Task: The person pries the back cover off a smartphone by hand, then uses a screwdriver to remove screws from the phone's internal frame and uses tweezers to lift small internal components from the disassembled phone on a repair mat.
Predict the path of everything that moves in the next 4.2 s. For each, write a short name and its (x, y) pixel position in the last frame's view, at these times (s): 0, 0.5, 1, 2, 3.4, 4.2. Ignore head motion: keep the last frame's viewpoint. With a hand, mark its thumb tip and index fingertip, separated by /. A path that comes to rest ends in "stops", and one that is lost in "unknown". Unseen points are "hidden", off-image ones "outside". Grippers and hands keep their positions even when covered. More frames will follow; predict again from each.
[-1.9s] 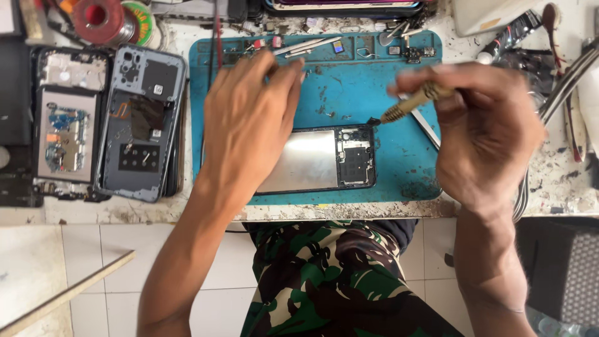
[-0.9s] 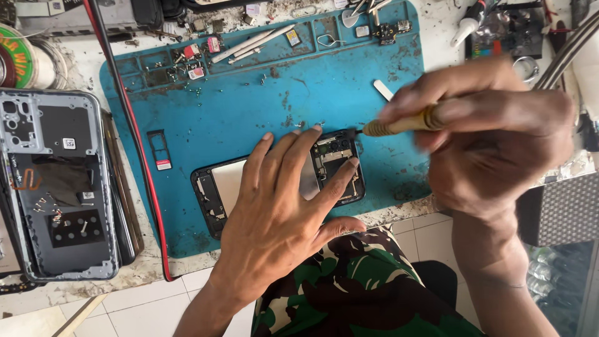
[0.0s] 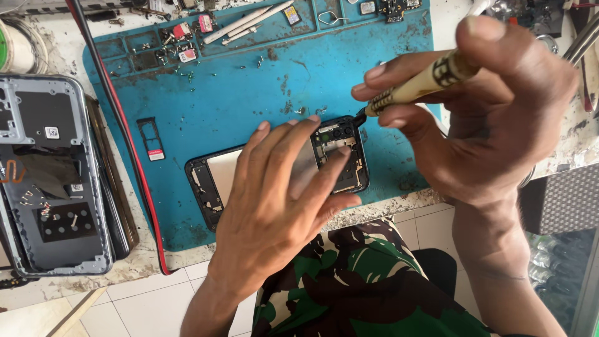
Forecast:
cream-handled precision screwdriver: (418, 86) (431, 117) (409, 87) (362, 137) (371, 129) (356, 128)
left hand: (357, 202)/(341, 150) (327, 178)/(320, 165) (293, 163)/(295, 141) (297, 169)/(290, 157) (308, 174)/(295, 168) (310, 174)/(295, 165)
right hand: (398, 114)/(486, 17) (413, 148)/(519, 36) (375, 106)/(444, 24) (378, 130)/(358, 130) (383, 150)/(380, 131) (386, 139)/(381, 109)

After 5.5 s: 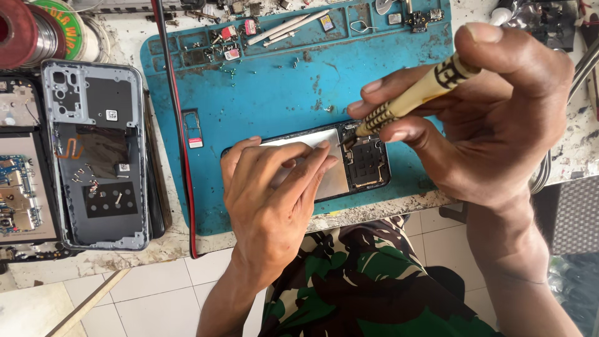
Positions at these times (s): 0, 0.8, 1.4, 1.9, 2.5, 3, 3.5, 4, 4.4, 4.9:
cream-handled precision screwdriver: (412, 98) (498, 122) (490, 130) (495, 125) (490, 133) (496, 134) (519, 133) (544, 129) (531, 133) (460, 154)
opened black smartphone with silver plate: (305, 166) (305, 166) (305, 166) (305, 166) (305, 166) (305, 166) (316, 175) (298, 136) (297, 151) (298, 158)
left hand: (333, 165)/(326, 145) (287, 82)/(281, 73) (266, 83)/(278, 56) (263, 82)/(272, 48) (269, 101)/(275, 73) (318, 181)/(299, 129) (327, 204)/(317, 141) (297, 166)/(244, 110) (300, 182)/(258, 150) (278, 204)/(205, 127)
right hand: (385, 118)/(465, 31) (471, 124)/outside (464, 143)/(561, 111) (467, 143)/(570, 112) (463, 148)/(557, 121) (466, 148)/(562, 117) (493, 144)/outside (541, 138)/outside (515, 142)/outside (422, 175)/(535, 137)

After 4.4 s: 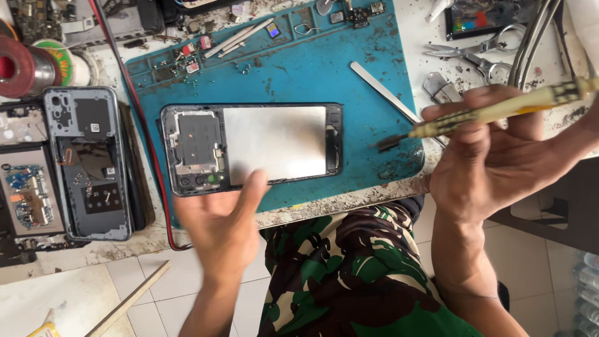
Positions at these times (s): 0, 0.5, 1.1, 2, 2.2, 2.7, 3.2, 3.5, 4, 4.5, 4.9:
cream-handled precision screwdriver: (496, 111) (402, 139) (364, 191) (334, 179) (346, 191) (352, 185) (329, 181) (341, 183) (356, 172) (396, 112) (395, 106)
opened black smartphone with silver plate: (251, 147) (261, 155) stops
left hand: (261, 177)/(219, 149) (250, 199)/(179, 133) (256, 212)/(168, 141) (330, 186)/(340, 165) (334, 199)/(328, 156) (338, 192)/(324, 156) (331, 184)/(315, 159) (332, 184)/(316, 161) (336, 188)/(315, 159) (325, 172)/(303, 147) (325, 176)/(306, 150)
right hand: (474, 122)/outside (377, 164)/(460, 113) (373, 208)/(372, 200) (353, 211)/(351, 200) (363, 220)/(356, 206) (368, 197)/(359, 201) (356, 224)/(341, 217) (342, 226)/(353, 201) (377, 174)/(366, 157) (411, 135)/(417, 86) (396, 133)/(396, 99)

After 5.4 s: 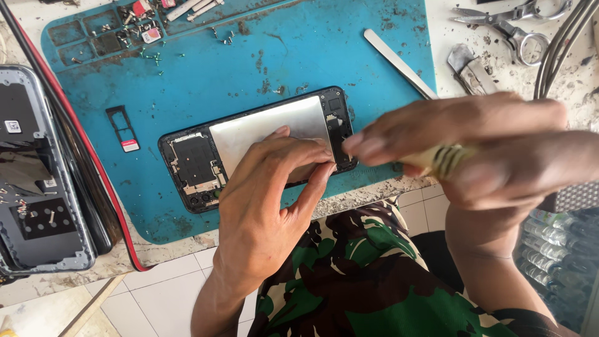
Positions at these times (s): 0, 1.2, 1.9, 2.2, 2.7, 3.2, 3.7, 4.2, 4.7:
cream-handled precision screwdriver: (426, 157) (428, 139) (393, 144) (409, 128) (420, 121) (443, 100) (452, 118) (428, 152) (419, 220)
left hand: (331, 166)/(319, 146) (236, 101)/(223, 69) (227, 57)/(223, 37) (221, 47)/(220, 39) (354, 174)/(333, 144) (358, 156)/(341, 129) (339, 199)/(344, 179) (335, 209)/(341, 190) (318, 180)/(310, 164)
right hand: (437, 194)/(418, 174) (447, 181)/(442, 146) (418, 163)/(423, 141) (427, 151)/(440, 117) (445, 119)/(485, 75) (434, 116)/(527, 39) (438, 125)/(553, 36) (432, 172)/(479, 105) (473, 276)/(419, 225)

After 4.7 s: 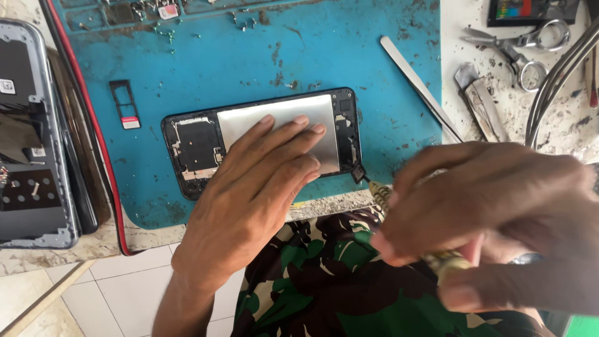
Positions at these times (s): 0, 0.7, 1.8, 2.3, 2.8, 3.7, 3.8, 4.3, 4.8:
cream-handled precision screwdriver: (412, 229) (430, 211) (433, 203) (422, 203) (446, 166) (477, 81) (449, 81) stops
left hand: (313, 182)/(308, 166) (316, 181)/(308, 167) (312, 179)/(309, 167) (310, 179)/(308, 167) (314, 186)/(322, 171) (272, 130)/(261, 126) (242, 107)/(237, 107) (214, 78)/(218, 67) (221, 71)/(228, 56)
right hand: (459, 288)/(411, 235) (477, 297)/(464, 269) (469, 261)/(465, 215) (446, 254)/(488, 236) (450, 177)/(489, 145) (470, 93)/(486, 58) (441, 102)/(476, 60) (427, 101)/(474, 60) (428, 97)/(496, 48)

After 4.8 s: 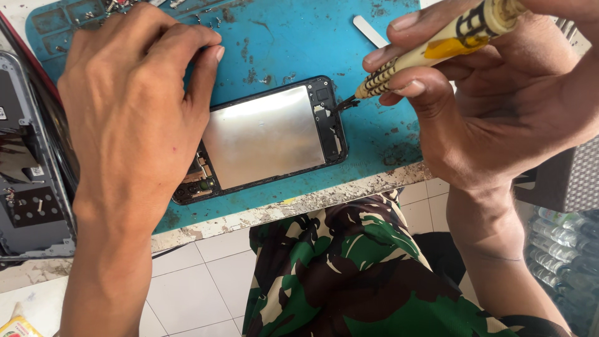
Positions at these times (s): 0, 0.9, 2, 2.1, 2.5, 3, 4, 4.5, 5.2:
cream-handled precision screwdriver: (431, 51) (390, 111) (364, 91) (358, 101) (377, 80) (380, 99) (379, 68) (432, 40) outside
left hand: (198, 70)/(202, 54) (204, 56)/(211, 39) (357, 123)/(320, 33) (362, 120)/(313, 31) (377, 159)/(304, 29) (354, 168)/(296, 62) (347, 178)/(323, 130) (332, 139)/(311, 114) (330, 108)/(315, 102)
right hand: (410, 68)/outside (388, 134)/(396, 117) (405, 91)/(381, 60) (388, 103)/(375, 60) (387, 79)/(376, 80) (398, 127)/(397, 93) (379, 91)/outside (395, 66)/outside (397, 22)/outside

